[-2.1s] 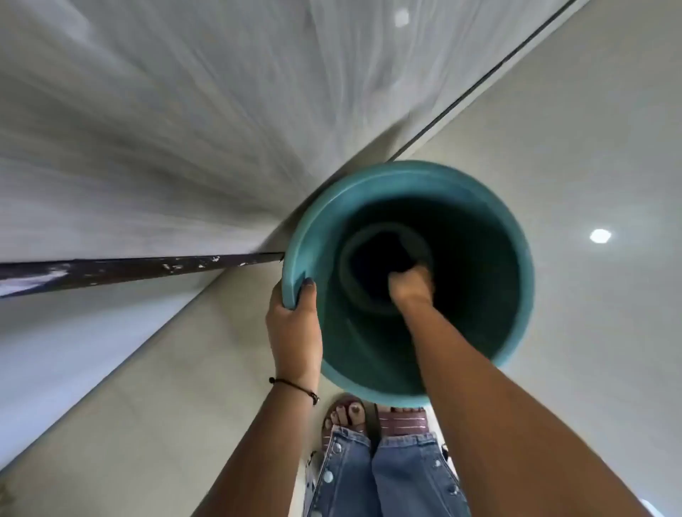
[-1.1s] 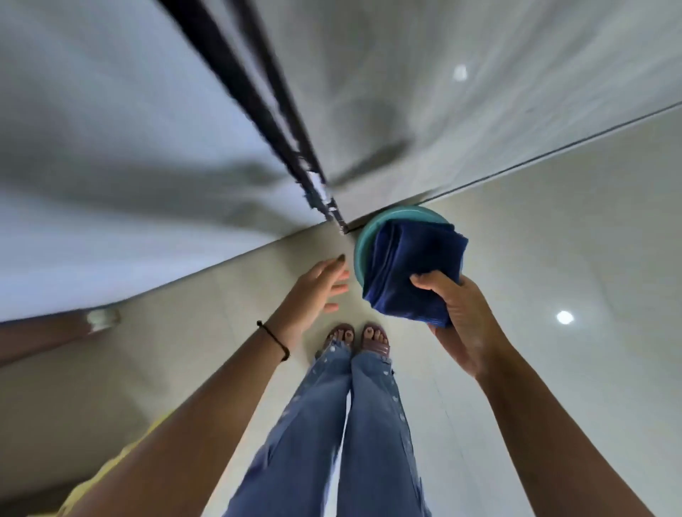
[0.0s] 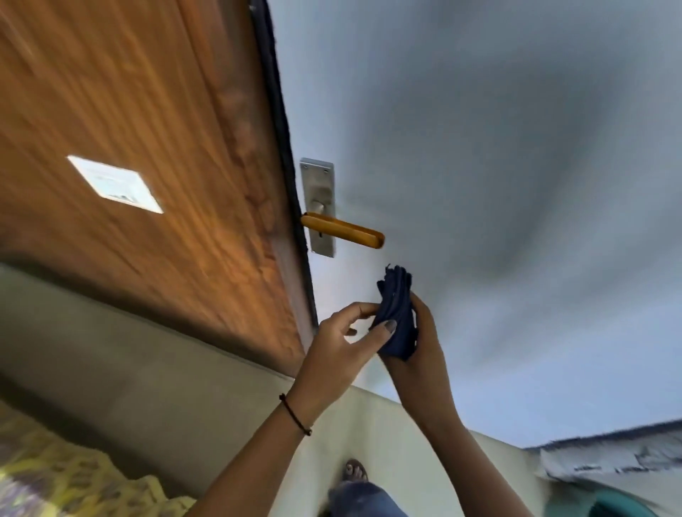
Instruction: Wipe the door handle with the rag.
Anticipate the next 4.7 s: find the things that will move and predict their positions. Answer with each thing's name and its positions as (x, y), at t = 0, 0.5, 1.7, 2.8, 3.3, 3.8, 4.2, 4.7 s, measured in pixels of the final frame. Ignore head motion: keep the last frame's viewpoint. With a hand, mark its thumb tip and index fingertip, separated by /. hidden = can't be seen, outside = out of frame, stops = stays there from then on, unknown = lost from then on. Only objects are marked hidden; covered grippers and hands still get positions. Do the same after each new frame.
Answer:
dark blue rag: (396, 312) (348, 224) (309, 214) (380, 245) (355, 247) (330, 236) (327, 239) (322, 234)
left hand: (395, 321)/(393, 309) (280, 197)/(228, 160) (281, 214)/(249, 170) (278, 219)/(251, 172) (274, 217)/(249, 170) (270, 215)/(248, 168) stops
right hand: (371, 337)/(398, 291) (338, 242)/(358, 204) (306, 220)/(317, 200) (384, 241)/(397, 237) (350, 248)/(365, 237) (322, 235)/(338, 228) (317, 241)/(328, 230) (308, 234)/(309, 219)

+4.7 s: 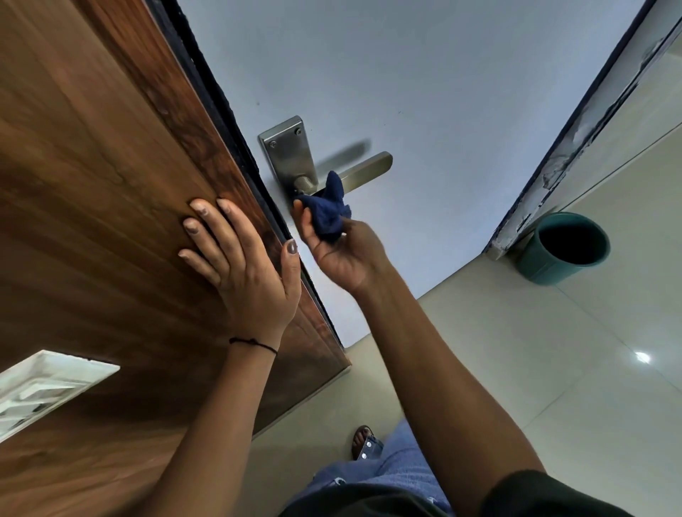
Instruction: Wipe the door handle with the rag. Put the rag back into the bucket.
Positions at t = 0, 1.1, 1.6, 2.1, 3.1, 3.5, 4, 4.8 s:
dark blue rag: (325, 208) (315, 204) (311, 236) (311, 197) (318, 217) (397, 234) outside (670, 178)
left hand: (284, 231)/(217, 196) (268, 230)/(215, 201) (269, 229)/(218, 199) (266, 229)/(215, 201) (271, 230)/(217, 199) (365, 225)/(331, 174) outside (675, 164)/(658, 180)
right hand: (320, 217)/(302, 205) (324, 225)/(312, 189) (317, 246)/(310, 215) (317, 220)/(299, 194) (331, 220)/(333, 198) (409, 235)/(404, 202) outside (680, 188)/(681, 186)

